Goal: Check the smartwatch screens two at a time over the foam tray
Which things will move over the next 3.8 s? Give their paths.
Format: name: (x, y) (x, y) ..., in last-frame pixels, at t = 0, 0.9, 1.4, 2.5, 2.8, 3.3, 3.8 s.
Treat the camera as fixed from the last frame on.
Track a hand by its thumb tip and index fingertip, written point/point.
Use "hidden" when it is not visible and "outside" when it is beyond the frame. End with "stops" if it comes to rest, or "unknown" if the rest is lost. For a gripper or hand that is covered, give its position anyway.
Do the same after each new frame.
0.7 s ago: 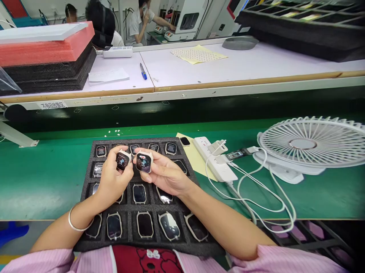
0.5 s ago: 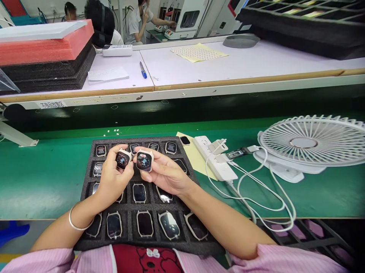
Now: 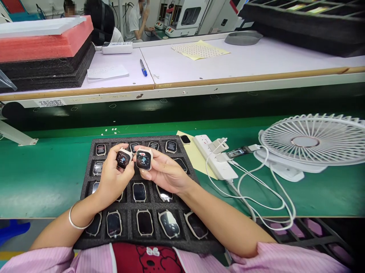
silver smartwatch with lit screen: (123, 159) (122, 158) (121, 148) (127, 150) stops
silver smartwatch with lit screen: (144, 159) (141, 158) (138, 148) (140, 149) stops
left hand: (132, 161)/(128, 147) (131, 160)/(126, 147) (122, 145)/(119, 136) (129, 152)/(125, 143) (130, 151)/(125, 144) (130, 148)/(127, 144) (128, 151)/(127, 145)
right hand: (150, 161)/(136, 148) (147, 161)/(135, 149) (139, 148)/(134, 140) (137, 151)/(134, 143) stops

